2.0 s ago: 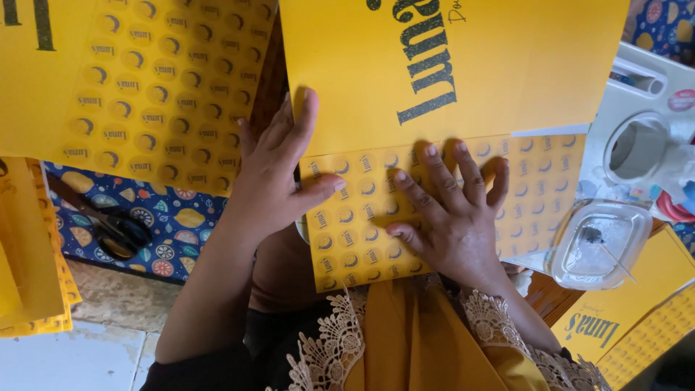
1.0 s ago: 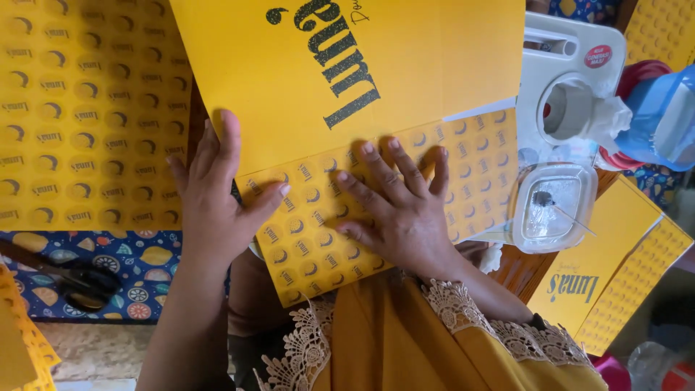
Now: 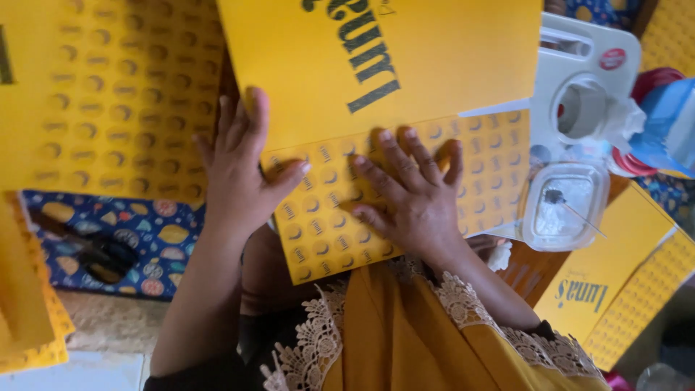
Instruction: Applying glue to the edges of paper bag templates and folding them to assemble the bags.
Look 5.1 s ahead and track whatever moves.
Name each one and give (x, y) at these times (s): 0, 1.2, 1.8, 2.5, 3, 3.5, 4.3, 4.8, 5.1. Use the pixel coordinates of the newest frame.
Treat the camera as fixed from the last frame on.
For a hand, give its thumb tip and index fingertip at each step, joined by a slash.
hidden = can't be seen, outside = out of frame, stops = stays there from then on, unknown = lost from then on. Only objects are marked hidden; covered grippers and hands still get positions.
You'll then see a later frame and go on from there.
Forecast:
left hand: (308, 164)/(258, 90) (282, 153)/(255, 96) (310, 175)/(254, 107) (297, 147)/(258, 95) (298, 123)/(254, 84) (303, 122)/(271, 106) (292, 95)/(238, 39) (291, 97)/(257, 53) (290, 96)/(258, 55)
right hand: (347, 206)/(357, 153) (348, 208)/(354, 159) (350, 225)/(350, 178) (317, 255)/(317, 199) (317, 249)/(311, 196) (319, 250)/(309, 196) (318, 249)/(310, 195) (296, 240)/(292, 183) (299, 237)/(288, 192)

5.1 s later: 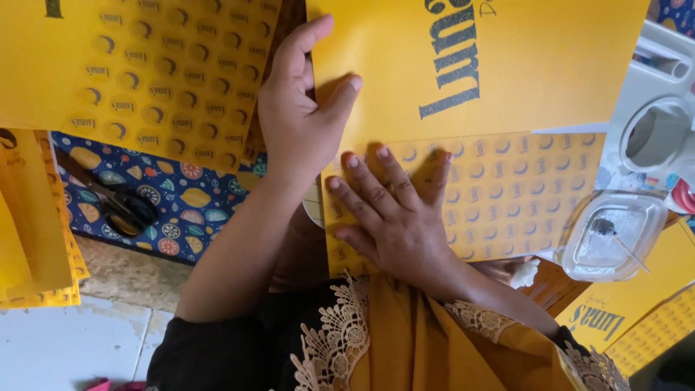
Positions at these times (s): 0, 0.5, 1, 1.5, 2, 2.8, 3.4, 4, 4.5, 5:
left hand: (352, 76)/(327, 25) (355, 79)/(332, 25) (354, 76)/(325, 22) (347, 75)/(320, 29) (334, 70)/(312, 37) (347, 79)/(369, 49) (376, 92)/(374, 44) (395, 90)/(389, 29) (385, 87)/(383, 27) (388, 86)/(385, 24)
right hand: (331, 227)/(329, 179) (313, 239)/(316, 178) (314, 241)/(314, 179) (353, 213)/(366, 167) (352, 217)/(367, 164) (355, 215)/(373, 163) (355, 213)/(372, 166) (398, 210)/(421, 159) (396, 209)/(422, 159) (405, 203)/(427, 162)

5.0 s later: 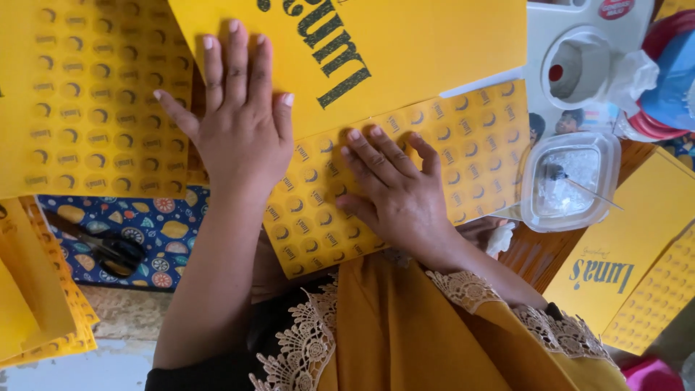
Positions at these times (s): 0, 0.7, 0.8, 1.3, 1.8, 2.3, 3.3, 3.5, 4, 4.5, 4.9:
left hand: (284, 88)/(264, 33) (284, 90)/(263, 37) (286, 92)/(264, 37) (344, 135)/(258, 35) stops
right hand: (334, 193)/(341, 149) (335, 199)/(341, 148) (335, 198)/(342, 148) (335, 198)/(342, 147) (380, 167)/(394, 122) (409, 142)/(430, 99) (408, 148)/(422, 109) (409, 149)/(414, 117) (401, 140)/(406, 117) (385, 146)/(383, 117) (387, 148)/(384, 121)

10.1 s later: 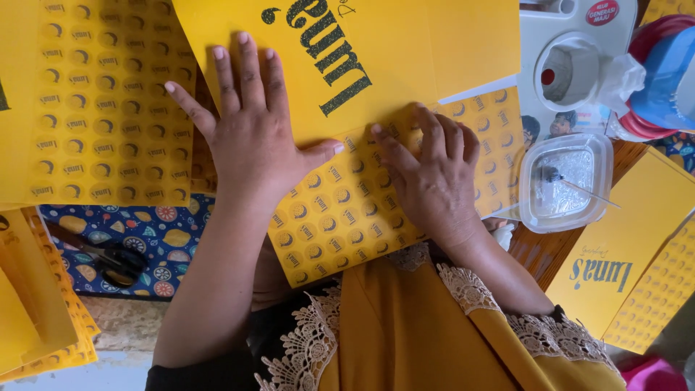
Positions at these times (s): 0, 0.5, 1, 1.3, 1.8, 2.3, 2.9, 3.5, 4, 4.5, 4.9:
crumpled white tissue: (620, 81) (620, 81) (620, 81) (615, 84) (391, 133) (377, 133) (376, 135) (280, 168) (261, 204) (308, 182) (293, 177)
left hand: (344, 144)/(267, 46) (351, 143)/(267, 48) (357, 146)/(270, 51) (352, 147)/(264, 52) (339, 148)/(266, 52) (337, 150)/(265, 51) (336, 147)/(265, 51) (262, 117)/(260, 70) (264, 119)/(260, 71) (265, 111)/(262, 71) (265, 108)/(264, 72)
right hand: (387, 152)/(377, 126) (406, 169)/(434, 134) (632, 125)/(686, 95) (626, 82)/(620, 82) (398, 135)/(395, 126) (380, 135)/(377, 129) (390, 149)/(373, 143) (287, 176)/(272, 166) (264, 189)/(262, 192) (334, 191)/(305, 183) (310, 196)/(290, 181)

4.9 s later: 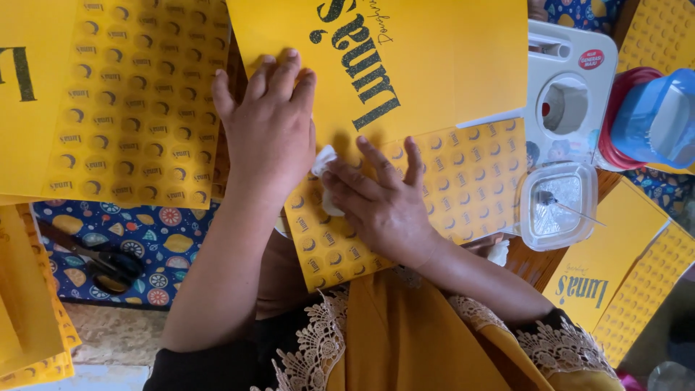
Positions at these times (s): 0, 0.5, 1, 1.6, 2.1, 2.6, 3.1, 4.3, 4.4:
crumpled white tissue: (327, 177) (333, 173) (442, 142) (441, 142) (330, 180) (348, 175) (381, 160) (396, 154) (396, 154)
right hand: (341, 196)/(324, 181) (348, 188)/(331, 178) (463, 169)/(442, 147) (453, 165)/(437, 147) (341, 194)/(328, 181) (366, 188)/(344, 175) (400, 179)/(379, 160) (414, 172)/(395, 154) (415, 173)/(395, 155)

